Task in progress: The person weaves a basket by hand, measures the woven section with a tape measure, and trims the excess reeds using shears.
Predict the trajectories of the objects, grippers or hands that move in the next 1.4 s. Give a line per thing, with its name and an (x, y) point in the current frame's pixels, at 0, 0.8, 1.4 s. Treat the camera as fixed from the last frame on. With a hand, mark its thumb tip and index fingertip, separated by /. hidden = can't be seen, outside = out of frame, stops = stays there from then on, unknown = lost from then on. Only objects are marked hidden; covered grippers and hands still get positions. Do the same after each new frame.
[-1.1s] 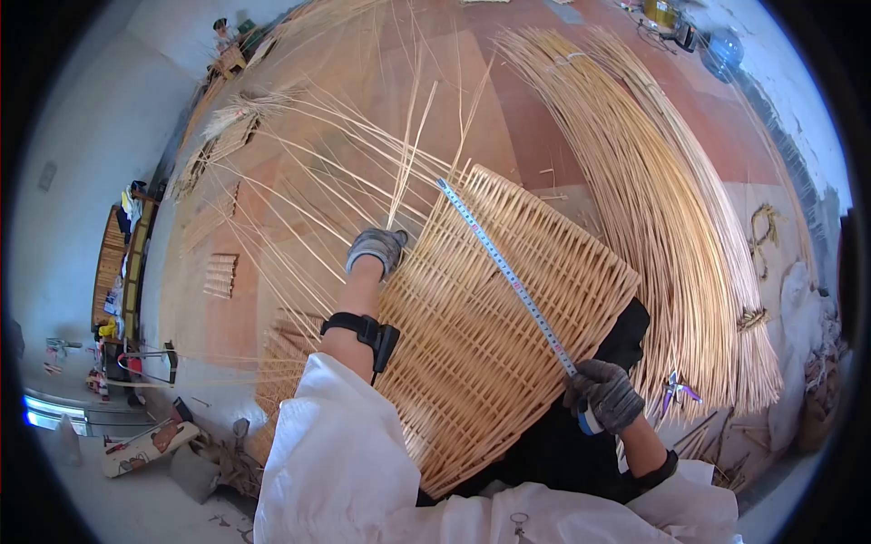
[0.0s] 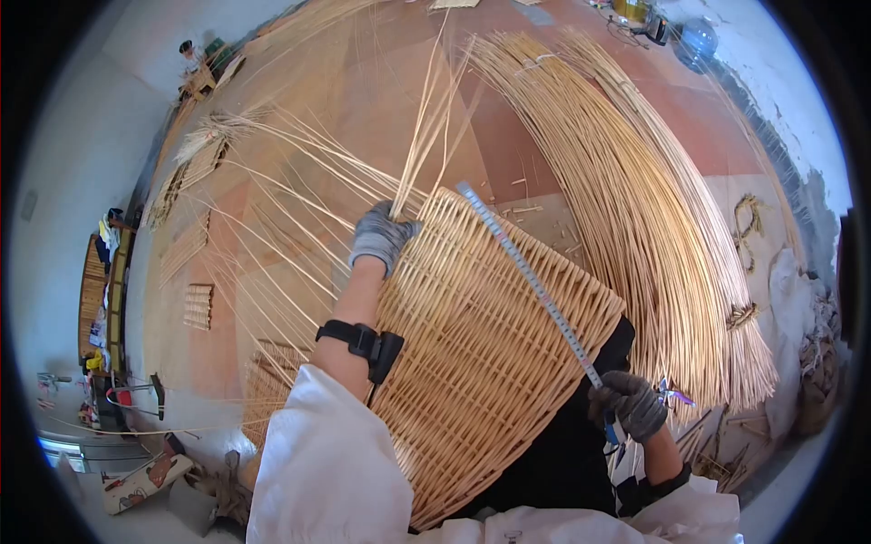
woven wicker basket: (463, 347) (467, 350) (493, 364)
blue tape measure: (611, 424) (620, 416) (664, 445)
left hand: (416, 225)/(400, 212) (403, 253)/(402, 234) (455, 226)/(448, 209)
right hand: (602, 392)/(597, 398) (601, 380)/(594, 377) (668, 407)/(657, 409)

